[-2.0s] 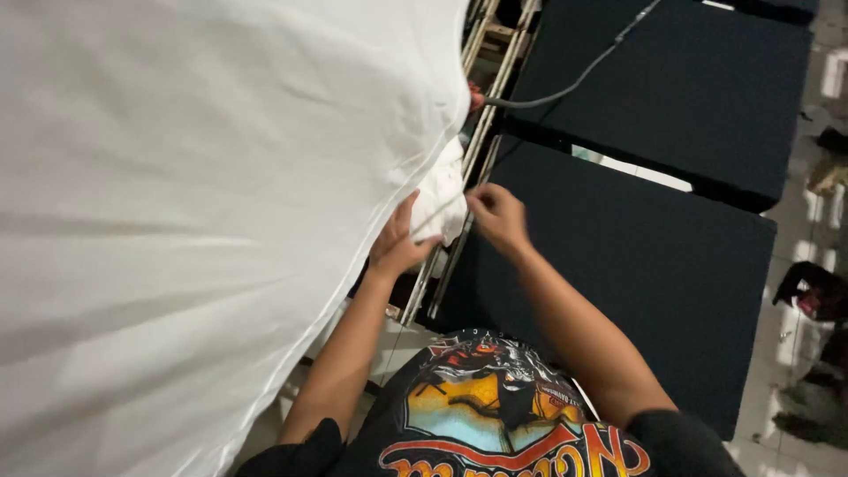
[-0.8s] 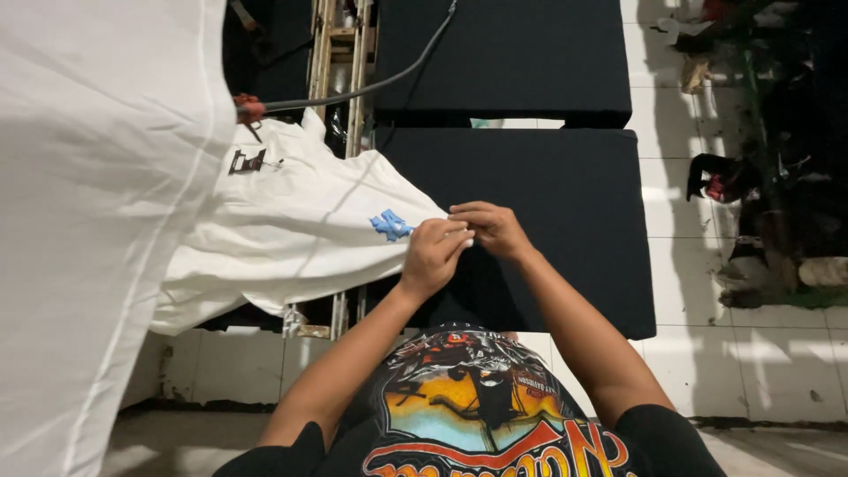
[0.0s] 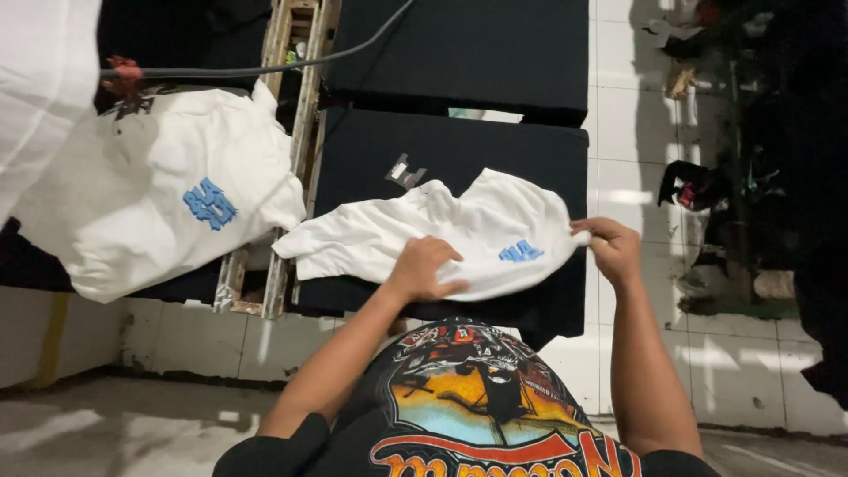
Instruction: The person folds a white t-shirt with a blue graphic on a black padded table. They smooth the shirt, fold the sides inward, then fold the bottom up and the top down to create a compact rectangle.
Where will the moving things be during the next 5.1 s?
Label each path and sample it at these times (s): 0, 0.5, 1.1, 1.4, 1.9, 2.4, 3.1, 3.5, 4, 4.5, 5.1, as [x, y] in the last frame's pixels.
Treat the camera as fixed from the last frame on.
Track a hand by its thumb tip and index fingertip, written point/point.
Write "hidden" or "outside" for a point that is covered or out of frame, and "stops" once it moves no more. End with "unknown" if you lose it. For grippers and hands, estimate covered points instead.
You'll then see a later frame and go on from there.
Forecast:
white t-shirt with blue graphic: [444, 236] [438, 247] [454, 240] [521, 155] [501, 186] [494, 207] [486, 209] [502, 220] [469, 222] [445, 229] [435, 222]
left hand: [469, 286]/[461, 260] [394, 222]/[388, 199] [422, 194]/[426, 179] [477, 112]/[471, 110] [423, 186]/[430, 180] [393, 163]/[412, 152] [429, 254]/[410, 224] [421, 246]/[406, 220] [318, 221]/[312, 203] [359, 245]/[332, 224] [337, 255]/[334, 255]
right hand: [593, 243]/[574, 229] [484, 226]/[469, 180] [517, 219]/[527, 193] [597, 172]/[606, 173] [531, 265]/[540, 260] [442, 307]/[449, 291] [500, 225]/[509, 219] [616, 200]/[610, 206] [635, 237]/[634, 232] [439, 192]/[433, 169] [384, 159]/[375, 149]

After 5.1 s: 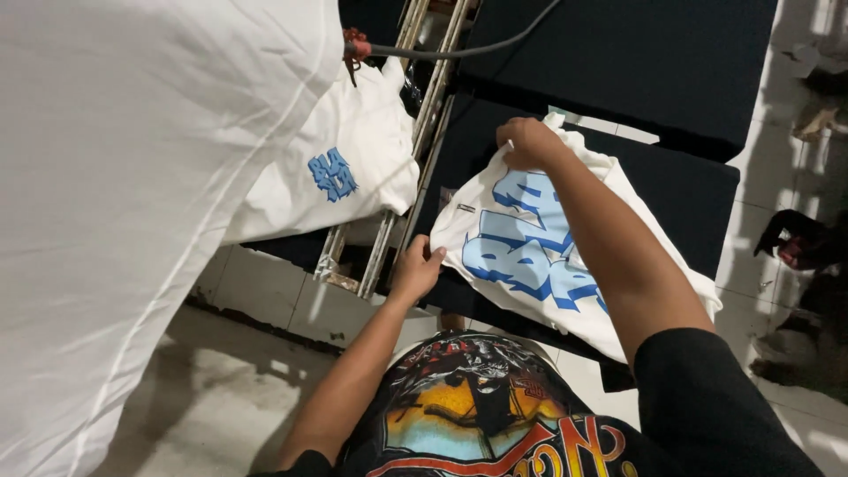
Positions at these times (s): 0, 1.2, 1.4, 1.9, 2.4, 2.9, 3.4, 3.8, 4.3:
white t-shirt with blue graphic: [550, 238] [542, 224] [547, 230] [546, 228] [556, 239] [571, 244] [587, 246] [609, 243] [591, 240]
left hand: [441, 251]/[435, 249] [398, 256]/[396, 247] [409, 263]/[403, 248] [500, 331]/[503, 297] [594, 216]/[599, 199] [672, 203]/[692, 193] [705, 194]/[731, 188] [776, 171]/[779, 173] [711, 206]/[734, 189]
right hand: [508, 160]/[500, 148] [581, 231]/[585, 206] [610, 248]/[623, 219] [684, 227]/[689, 229] [667, 307]/[711, 311] [694, 342]/[705, 355] [726, 363]/[728, 369] [722, 390]/[723, 399] [703, 379]/[712, 376]

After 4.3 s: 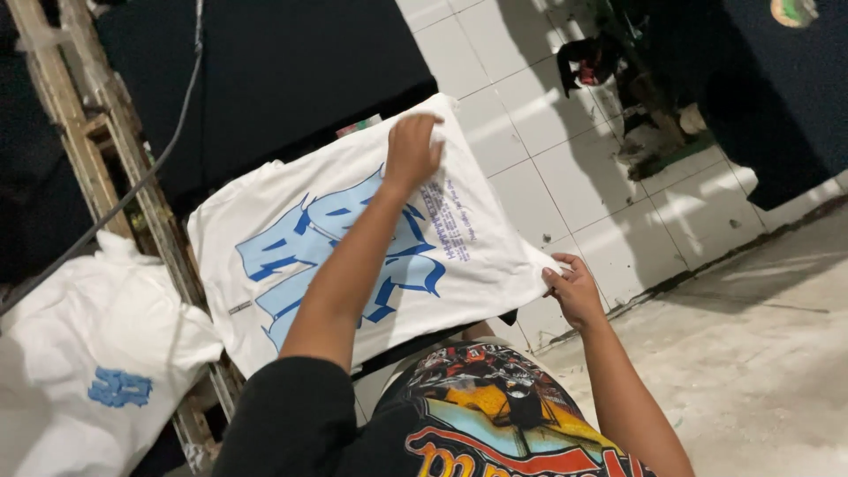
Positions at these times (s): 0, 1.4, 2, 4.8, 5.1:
white t-shirt with blue graphic: [384, 238] [372, 239] [365, 242] [372, 251] [372, 251]
left hand: [440, 143]/[441, 121] [332, 389]/[315, 396] [305, 402]/[300, 403] [318, 271]/[282, 242] [319, 270]/[282, 240]
right hand: [545, 270]/[553, 259] [560, 268]/[557, 259] [470, 322]/[463, 306] [55, 133]/outside [107, 116]/outside

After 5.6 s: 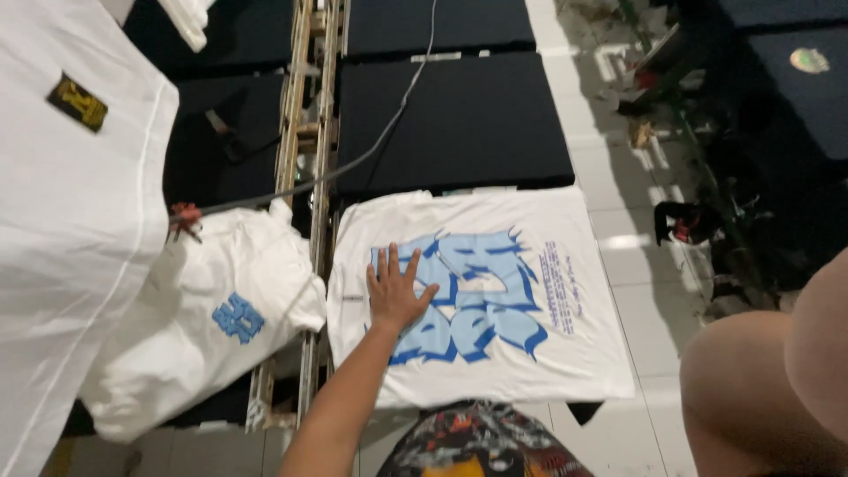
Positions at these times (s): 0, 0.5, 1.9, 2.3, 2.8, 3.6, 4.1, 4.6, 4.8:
left hand: [439, 284]/[416, 250] [435, 308]/[410, 269] [448, 419]/[442, 370] [454, 415]/[453, 406] [371, 363]/[365, 346] [340, 336]/[339, 312] [371, 351]/[370, 327] [446, 419]/[465, 387] [442, 414]/[466, 393]

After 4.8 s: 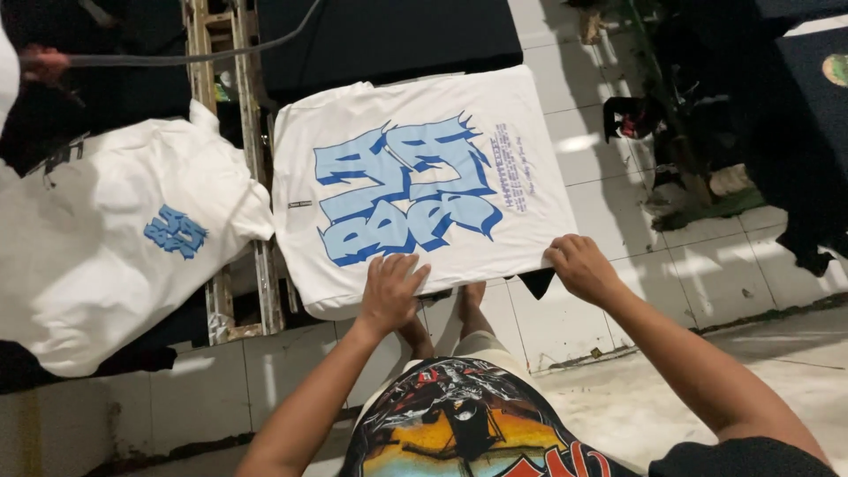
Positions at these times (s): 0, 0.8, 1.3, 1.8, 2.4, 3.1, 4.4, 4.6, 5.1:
white t-shirt with blue graphic: [421, 188] [421, 185] [423, 186] [425, 185] [424, 185] [422, 172] [423, 159] stops
left hand: [409, 293]/[429, 269] [406, 283]/[397, 287] [426, 299]/[423, 285] [419, 286]/[424, 283] [385, 292]/[395, 290] [314, 254]/[320, 243] [320, 152]/[323, 144] [320, 147]/[322, 146] [316, 140]/[321, 143]
right hand: [556, 261]/[550, 254] [578, 257]/[573, 252] [585, 250]/[578, 241] [589, 251]/[582, 250] [594, 256]/[587, 249] [613, 216]/[609, 213] [567, 157]/[554, 137] [561, 159]/[551, 138] [579, 140]/[576, 117]

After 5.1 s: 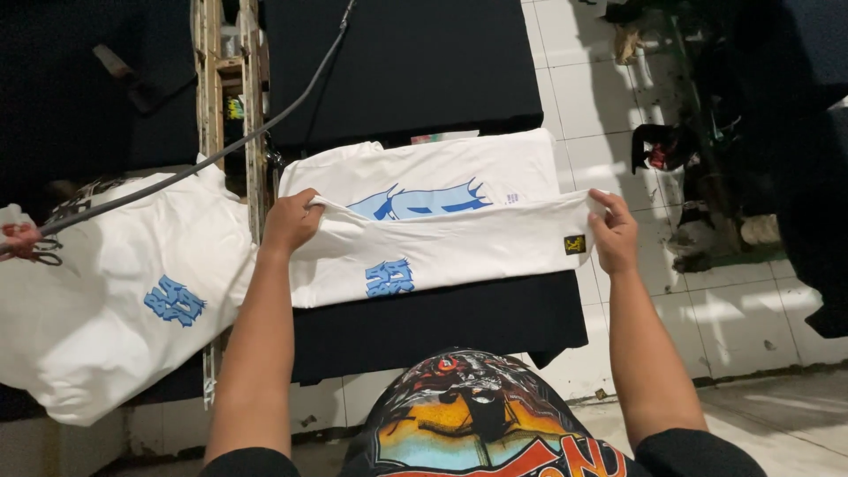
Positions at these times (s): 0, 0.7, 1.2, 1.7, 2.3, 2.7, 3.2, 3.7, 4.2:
white t-shirt with blue graphic: [431, 223] [416, 219] [405, 225] [412, 223] [403, 223] [401, 217] [401, 218] [410, 216] [407, 209]
left hand: [316, 207]/[322, 208] [330, 241]/[318, 221] [294, 297]/[284, 280] [285, 307]/[274, 287] [279, 295]/[269, 284] [282, 266]/[268, 245] [285, 185]/[287, 179] [288, 170]/[289, 161] [280, 272]/[272, 261]
right hand: [594, 217]/[593, 193] [532, 225]/[537, 204] [421, 235]/[413, 212] [312, 233]/[285, 207] [298, 189]/[295, 174] [313, 197]/[284, 181] [321, 200]/[308, 170] [354, 185]/[365, 179] [376, 224]/[369, 197]

